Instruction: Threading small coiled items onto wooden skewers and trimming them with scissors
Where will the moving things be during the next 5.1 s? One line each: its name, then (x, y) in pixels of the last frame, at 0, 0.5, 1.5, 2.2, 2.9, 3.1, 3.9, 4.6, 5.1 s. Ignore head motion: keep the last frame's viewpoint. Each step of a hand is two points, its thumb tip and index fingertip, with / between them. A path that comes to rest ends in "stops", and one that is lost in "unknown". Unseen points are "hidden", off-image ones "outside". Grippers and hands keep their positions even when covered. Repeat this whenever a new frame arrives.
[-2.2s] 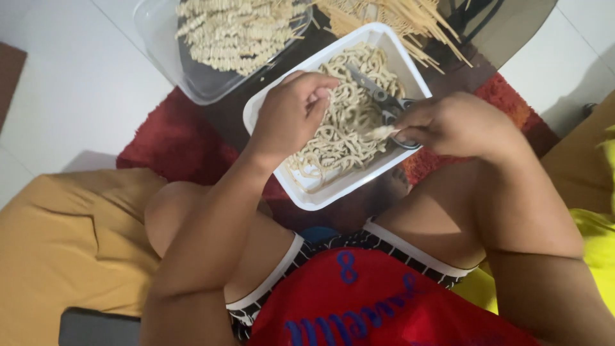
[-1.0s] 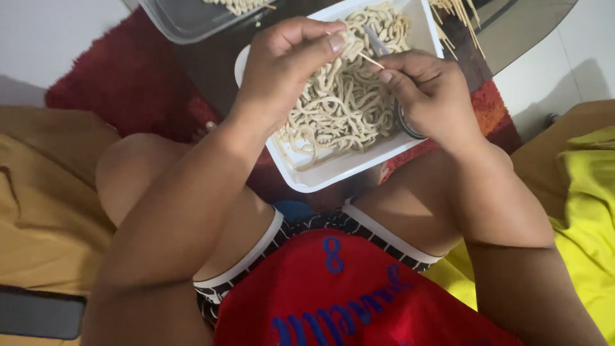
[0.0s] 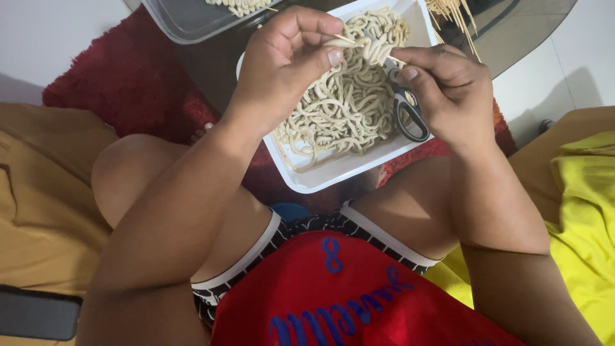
wooden skewer with pale coiled strand: (374, 51) (380, 58) (368, 78) (375, 66) (370, 64) (364, 68) (384, 53) (382, 60) (383, 64)
left hand: (339, 52)/(337, 29) (340, 59)/(338, 33) (327, 79)/(344, 52) (343, 66)/(344, 58) (340, 60)/(343, 55) (344, 61)/(344, 54) (350, 69)/(363, 52) (354, 82)/(351, 68) (351, 65)/(354, 62)
right hand: (406, 65)/(395, 53) (426, 74)/(405, 61) (418, 81)/(393, 73) (424, 69)/(407, 64) (429, 80)/(404, 72) (418, 82)/(395, 71) (413, 67)/(403, 63) (417, 73)/(410, 65) (431, 68)/(416, 70)

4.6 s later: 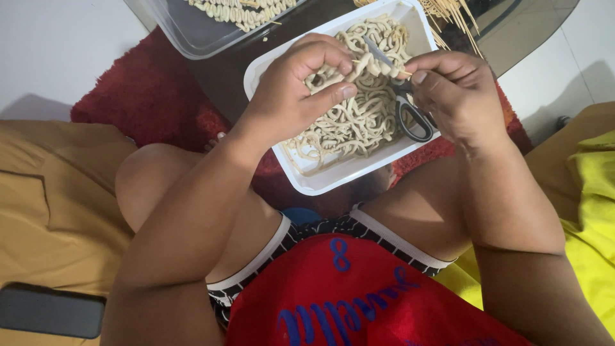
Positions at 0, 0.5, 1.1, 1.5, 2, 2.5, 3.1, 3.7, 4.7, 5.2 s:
wooden skewer with pale coiled strand: (378, 65) (380, 69) (374, 72) (372, 73) (362, 69) (353, 69) (359, 60) (376, 58) (373, 75) (371, 70)
left hand: (351, 87)/(347, 74) (348, 71)/(350, 68) (339, 63)/(350, 58) (340, 63)/(350, 60) (336, 59)/(342, 58) (333, 61)/(337, 61) (351, 74)/(351, 54) (337, 61)/(340, 49) (346, 74)/(346, 60) (335, 61)/(342, 54)
right hand: (414, 75)/(406, 68) (427, 70)/(413, 72) (414, 76)/(400, 78) (411, 76)/(398, 78) (400, 77)/(385, 79) (390, 81)/(371, 76) (392, 74)/(379, 64) (418, 66)/(402, 59) (418, 80)/(399, 74) (425, 78)/(401, 73)

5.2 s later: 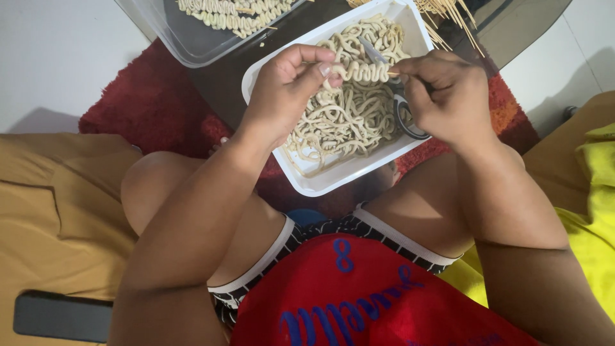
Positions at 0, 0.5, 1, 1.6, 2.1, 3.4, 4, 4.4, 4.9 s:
wooden skewer with pale coiled strand: (364, 72) (352, 72) (348, 72) (362, 52) (366, 57) (358, 76) (348, 75) (337, 72) (335, 74)
left hand: (328, 66)/(334, 58) (329, 64)/(329, 50) (330, 62)/(327, 49) (338, 65)/(334, 52) (327, 65)/(331, 57) (324, 68)/(328, 56) (321, 63)/(320, 48) (314, 53)/(290, 25) (317, 54)/(284, 20)
right hand: (418, 78)/(394, 74) (397, 85)/(377, 80) (381, 83)/(369, 78) (398, 64)/(390, 60) (414, 64)/(399, 57) (396, 75)/(385, 76) (387, 80)/(378, 80) (365, 85)/(363, 90) (358, 87)/(356, 90)

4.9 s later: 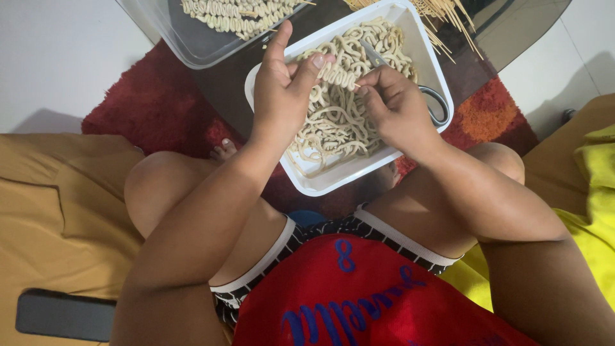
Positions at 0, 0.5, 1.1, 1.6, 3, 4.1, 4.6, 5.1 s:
wooden skewer with pale coiled strand: (336, 76) (343, 64) (342, 65) (325, 73) (361, 59) (363, 67) (358, 82) (357, 77)
left hand: (319, 55)/(287, 22) (321, 56)/(322, 50) (332, 62)/(329, 51) (349, 86)/(340, 64) (317, 52)/(324, 51) (320, 61)/(317, 52) (315, 76)/(325, 74) (318, 70)/(326, 64)
right hand: (360, 89)/(357, 91) (370, 78)/(365, 80) (366, 83)/(362, 81) (353, 91)/(358, 95) (390, 70)/(396, 74) (392, 74)/(397, 80) (392, 85)/(396, 97) (387, 80)/(393, 91)

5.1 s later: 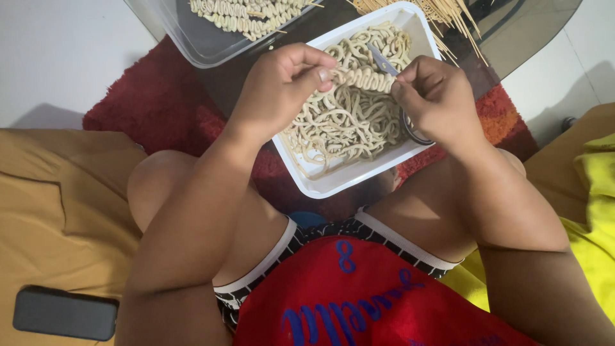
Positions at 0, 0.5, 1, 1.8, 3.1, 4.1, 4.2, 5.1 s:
wooden skewer with pale coiled strand: (365, 80) (368, 77) (364, 76) (356, 70) (363, 69) (366, 75) (367, 76) (350, 113)
left hand: (326, 71)/(334, 66) (327, 66)/(335, 61) (336, 70)/(338, 59) (328, 58)/(311, 22) (327, 57)/(320, 42) (329, 62)/(331, 52) (329, 67)/(333, 56) (336, 101)/(346, 99)
right hand: (394, 83)/(400, 95) (394, 82)/(400, 95) (387, 84)/(392, 95) (381, 85)/(385, 92) (392, 81)/(397, 92) (392, 85)/(398, 95) (393, 86)/(399, 97) (380, 114)/(379, 112)

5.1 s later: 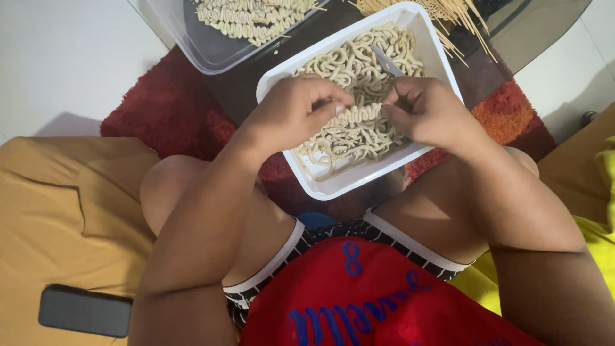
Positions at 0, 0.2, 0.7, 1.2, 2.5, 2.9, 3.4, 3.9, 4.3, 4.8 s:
wooden skewer with pale coiled strand: (354, 115) (355, 110) (372, 107) (374, 91) (350, 71) (341, 71) (331, 72) (341, 67) (340, 65) (338, 71)
left hand: (339, 103)/(349, 101) (330, 89)/(340, 91) (342, 99)/(359, 96) (340, 87)/(344, 84) (322, 56)/(320, 46) (319, 49)/(313, 40) (334, 72)/(320, 67) (353, 82)/(336, 69) (349, 69)/(337, 61) (320, 50)/(320, 48)
right hand: (384, 115)/(383, 113) (385, 109)/(383, 106) (399, 107)/(395, 105) (405, 92)/(414, 103) (386, 103)/(379, 99) (372, 103)/(363, 101) (360, 111)/(351, 108) (367, 105)/(360, 102) (364, 104)/(358, 103) (361, 106)/(356, 107)

